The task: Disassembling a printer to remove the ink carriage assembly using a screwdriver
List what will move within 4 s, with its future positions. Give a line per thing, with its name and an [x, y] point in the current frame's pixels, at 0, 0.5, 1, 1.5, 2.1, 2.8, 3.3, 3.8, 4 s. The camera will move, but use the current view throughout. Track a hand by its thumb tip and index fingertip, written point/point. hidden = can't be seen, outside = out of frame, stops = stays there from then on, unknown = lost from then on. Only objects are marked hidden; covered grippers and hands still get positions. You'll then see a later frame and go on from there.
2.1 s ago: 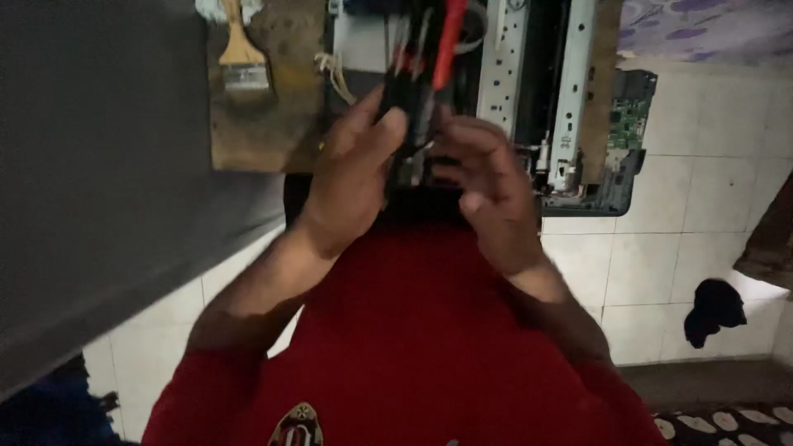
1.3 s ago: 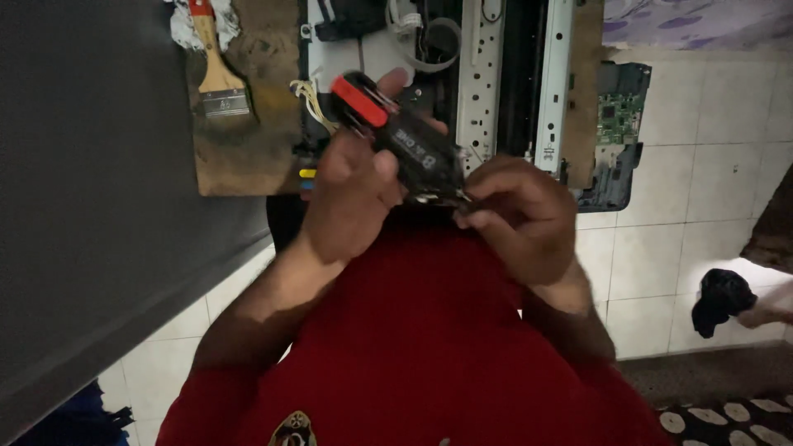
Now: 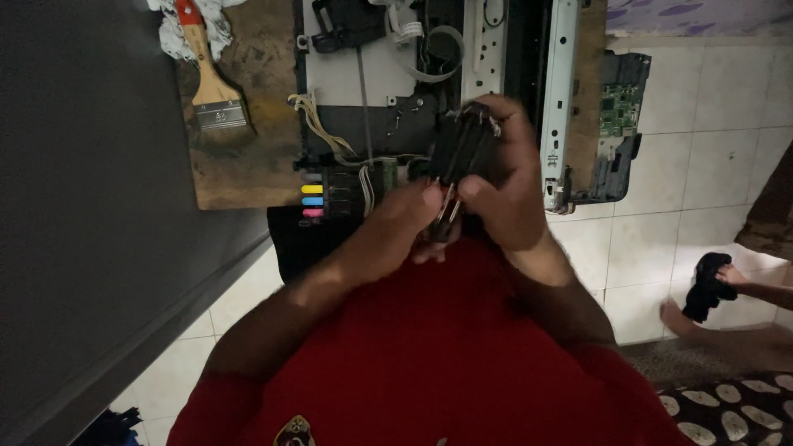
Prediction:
black and red multi-bit screwdriver: [458, 164] [491, 169] [506, 156] [497, 153] [479, 183] [576, 192] [593, 190] [580, 189] [584, 190]
left hand: [433, 189]/[463, 219] [429, 199]/[417, 159] [448, 210]/[439, 185] [447, 187]/[439, 169] [441, 196]/[435, 181] [415, 174]/[412, 182] [378, 114]/outside [376, 104]/outside [373, 102]/outside
right hand: [467, 187]/[480, 106] [469, 215]/[509, 116] [497, 193]/[532, 111] [459, 180]/[521, 116] [443, 212]/[512, 151] [604, 217]/[609, 151] [613, 197]/[585, 157] [599, 200]/[566, 160] [602, 199]/[569, 159]

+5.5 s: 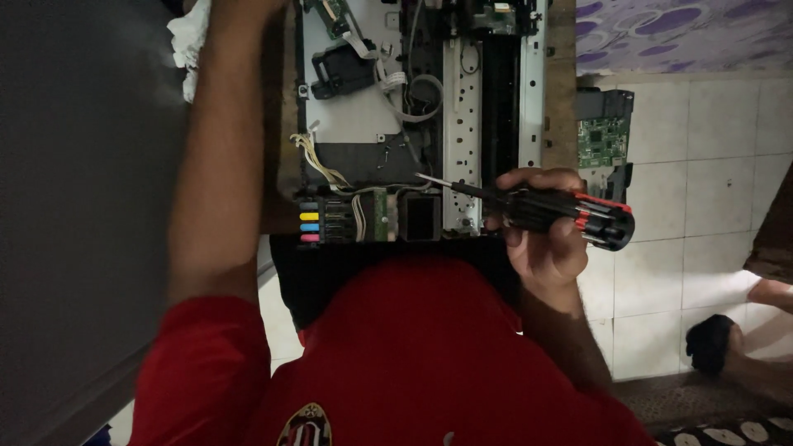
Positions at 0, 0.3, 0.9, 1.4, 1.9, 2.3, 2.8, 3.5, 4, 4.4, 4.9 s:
black and red multi-bit screwdriver: [554, 213] [554, 217] [528, 215] [518, 246] [601, 229] [606, 226] [596, 210] [710, 169] [610, 158] [608, 152] [610, 134]
opened printer chassis: [424, 118] [424, 118] [424, 118] [424, 118] [424, 118] [424, 118] [424, 118] [421, 126] [414, 124] [415, 116] [408, 111]
right hand: [570, 222]/[541, 180] [570, 224]/[541, 182] [518, 233]/[503, 194] [488, 280]/[482, 212] [591, 250]/[586, 196] [600, 242]/[590, 189] [585, 218]/[578, 174] [747, 205]/[752, 155] [639, 171]/[625, 135] [628, 163]/[618, 122] [632, 143]/[613, 105]

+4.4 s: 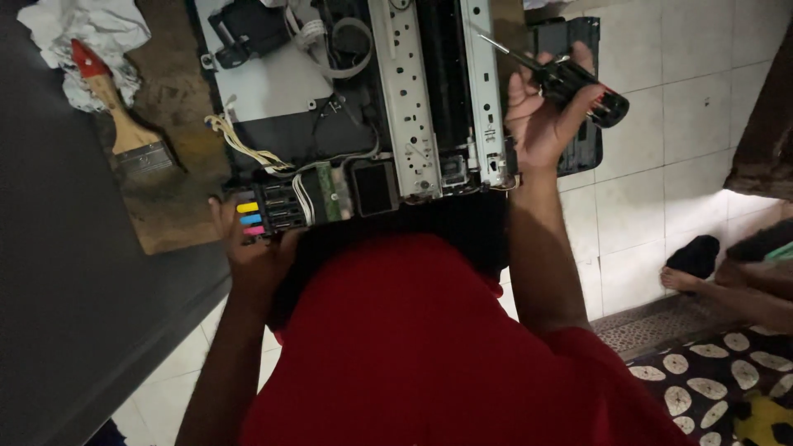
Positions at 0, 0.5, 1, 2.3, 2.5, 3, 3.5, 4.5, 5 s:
black and red multi-bit screwdriver: [570, 84] [570, 63] [574, 67] [545, 206] [539, 201] [530, 210] [529, 219] [528, 193] [519, 172]
opened printer chassis: [359, 77] [349, 70] [352, 68] [354, 89] [351, 91] [352, 95] [355, 89] [356, 123] [356, 123]
left hand: [297, 228]/[250, 198] [297, 224]/[282, 223] [303, 230]/[272, 203] [303, 229]/[265, 199] [303, 229]/[270, 202] [299, 232]/[269, 203] [304, 238]/[255, 201] [464, 197]/[473, 188] [468, 199]/[453, 182]
right hand: [592, 93]/[577, 47] [594, 69]/[570, 29] [604, 72]/[580, 28] [473, 211]/[501, 170] [467, 208]/[495, 168] [458, 217]/[491, 173] [480, 221]/[537, 189] [503, 254]/[487, 178] [469, 206]/[527, 152]

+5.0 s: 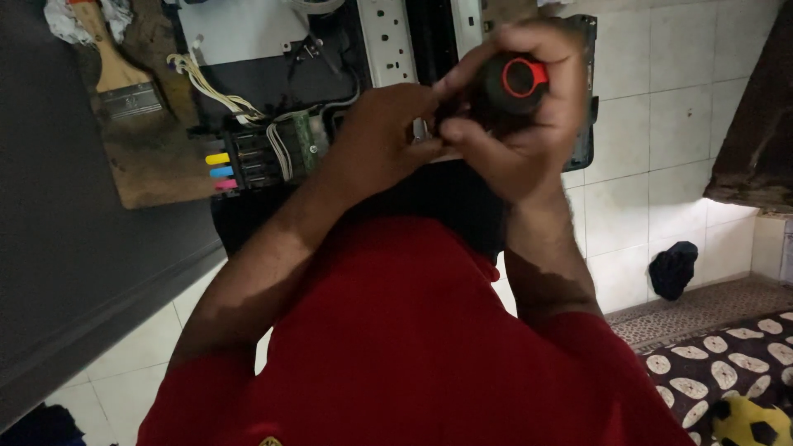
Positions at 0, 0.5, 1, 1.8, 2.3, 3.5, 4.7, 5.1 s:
black and red multi-bit screwdriver: [502, 95] [484, 100] [493, 109] [500, 94] [489, 101] [499, 101] [510, 110] [499, 113]
left hand: [451, 140]/[437, 124] [437, 148]/[431, 144] [439, 145]/[428, 143] [465, 155]/[436, 137] [453, 148]/[437, 130] [447, 148]/[432, 143] [457, 163]/[442, 132] [445, 152]/[435, 135]
right hand: [448, 116]/[506, 40] [444, 140]/[502, 45] [482, 172]/[462, 61] [455, 149]/[507, 24] [453, 163]/outside [446, 163]/[478, 34] [457, 143]/[523, 48] [435, 159]/[501, 51]

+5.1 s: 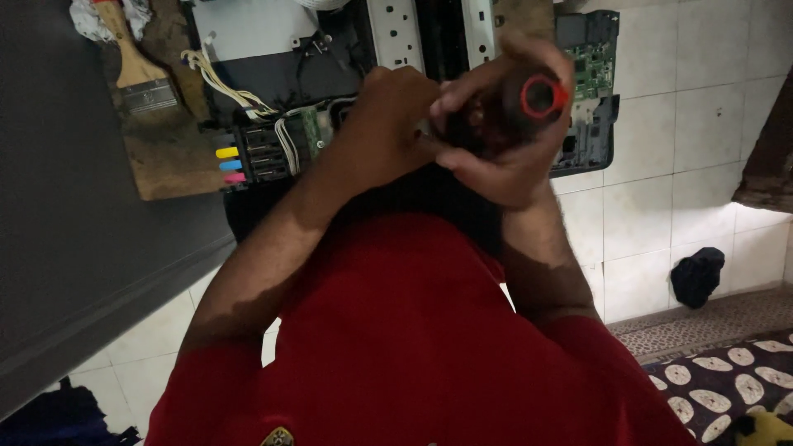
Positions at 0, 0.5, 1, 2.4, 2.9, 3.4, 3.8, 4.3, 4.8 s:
black and red multi-bit screwdriver: [506, 109] [526, 167] [552, 162] [540, 167] [564, 164] [637, 174] [623, 176] [618, 165] [620, 116]
left hand: [453, 149]/[443, 132] [439, 148]/[452, 125] [430, 152]/[437, 143] [433, 145]/[433, 128] [436, 149]/[433, 138] [319, 81]/[319, 79] [302, 79]/[318, 67] [268, 55]/[274, 61] [288, 56]/[276, 40]
right hand: [438, 155]/[505, 45] [499, 205]/[492, 121] [541, 194]/[542, 129] [517, 200]/[520, 137] [552, 192]/[557, 133] [635, 205]/[642, 143] [622, 207]/[624, 145] [623, 194]/[620, 136] [625, 123]/[621, 74]

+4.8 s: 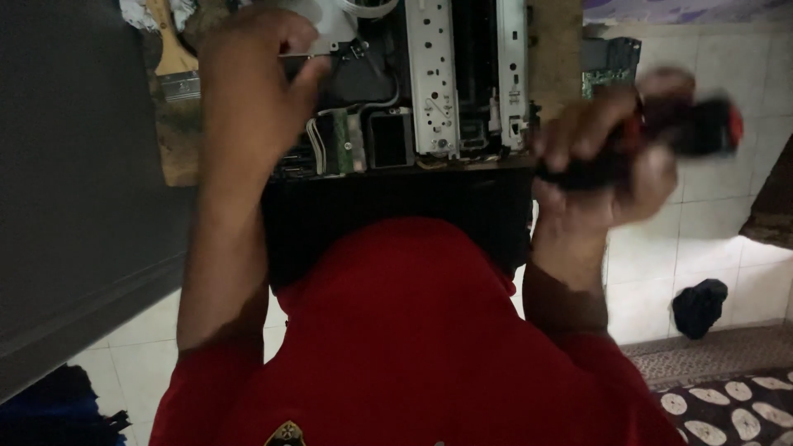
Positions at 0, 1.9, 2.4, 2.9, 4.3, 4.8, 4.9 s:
black and red multi-bit screwdriver: [644, 142] hidden [637, 2] hidden [257, 89] [196, 102] [199, 99]
left hand: [321, 59]/[312, 42] [544, 138]/[543, 146] [535, 137]/[542, 146] [529, 182]/[522, 195] [259, 132]/[303, 90] [226, 152]/[234, 105] [227, 152]/[233, 102]

